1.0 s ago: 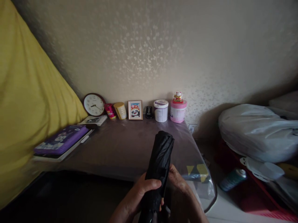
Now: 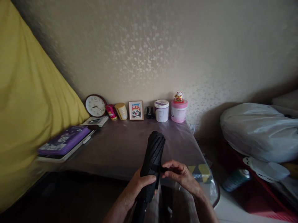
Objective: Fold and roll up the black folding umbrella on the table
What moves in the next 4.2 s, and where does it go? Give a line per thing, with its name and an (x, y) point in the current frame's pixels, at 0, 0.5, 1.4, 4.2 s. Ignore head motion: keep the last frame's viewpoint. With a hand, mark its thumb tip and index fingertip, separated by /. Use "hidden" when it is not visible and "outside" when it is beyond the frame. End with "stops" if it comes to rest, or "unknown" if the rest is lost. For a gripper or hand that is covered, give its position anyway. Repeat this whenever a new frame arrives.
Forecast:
black folding umbrella: (150, 172) (151, 171) (152, 171) (162, 165)
left hand: (156, 176)/(157, 172) (154, 172)/(156, 174) (159, 175)/(158, 169) (166, 186)/(157, 171)
right hand: (167, 173)/(164, 168) (166, 169)/(164, 168) (166, 168)/(163, 170) (170, 152)/(172, 146)

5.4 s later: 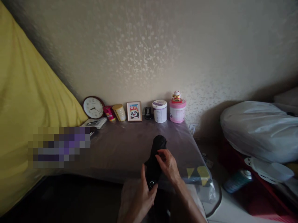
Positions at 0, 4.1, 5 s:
black folding umbrella: (154, 164) (155, 159) (153, 151)
right hand: (158, 155)/(158, 152) (177, 156)/(170, 158) unknown

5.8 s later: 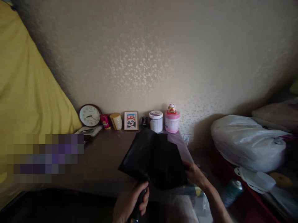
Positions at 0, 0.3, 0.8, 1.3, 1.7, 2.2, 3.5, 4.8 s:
black folding umbrella: (153, 161) (154, 166) (164, 172) (167, 173) (166, 172) (166, 173) (168, 172) (163, 173)
right hand: (180, 170)/(178, 172) (192, 176)/(190, 178) (195, 169)/(193, 168) (178, 146)/(175, 143) (172, 143)/(166, 139) (169, 141)/(168, 140) (162, 140)/(162, 141) (155, 143)/(156, 144)

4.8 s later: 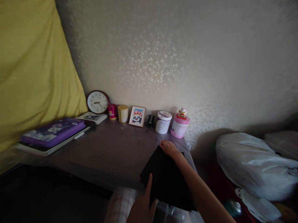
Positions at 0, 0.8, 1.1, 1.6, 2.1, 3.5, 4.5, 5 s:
black folding umbrella: (165, 178) (169, 183) (169, 182) (169, 181) (170, 182) (169, 179) (167, 178) (167, 178)
left hand: (153, 199)/(150, 176) (154, 203)/(151, 181) (154, 203)/(152, 182) (153, 203)/(152, 182) (154, 203)/(152, 183) (153, 202)/(151, 183) (153, 203)/(151, 182) (152, 202)/(147, 184)
right hand: (160, 145)/(161, 146) (159, 155)/(158, 156) (168, 145)/(165, 145) (165, 144)/(163, 146) (164, 145)/(162, 147) (192, 167)/(191, 168) (164, 159)/(166, 157) (158, 161)/(158, 157)

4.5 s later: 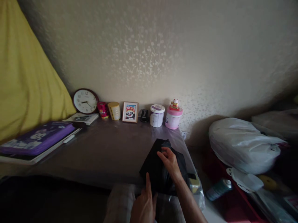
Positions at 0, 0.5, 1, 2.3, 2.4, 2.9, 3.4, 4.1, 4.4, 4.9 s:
right hand: (159, 151)/(160, 149) (153, 154)/(153, 150) (165, 145)/(163, 143) (162, 141)/(160, 142) (158, 151)/(156, 151) (160, 140)/(158, 139) (177, 141)/(174, 140) (183, 157)/(182, 157) (181, 156)/(180, 158) (177, 147)/(172, 148)

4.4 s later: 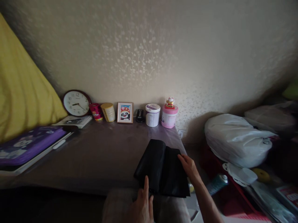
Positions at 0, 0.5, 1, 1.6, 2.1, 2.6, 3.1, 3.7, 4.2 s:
right hand: (178, 155)/(176, 157) (173, 147)/(169, 147) (159, 145)/(159, 143) (154, 170)/(148, 167) (153, 176)/(146, 170) (153, 151)/(149, 149) (161, 144)/(158, 140) (164, 177)/(159, 169) (178, 172)/(175, 167)

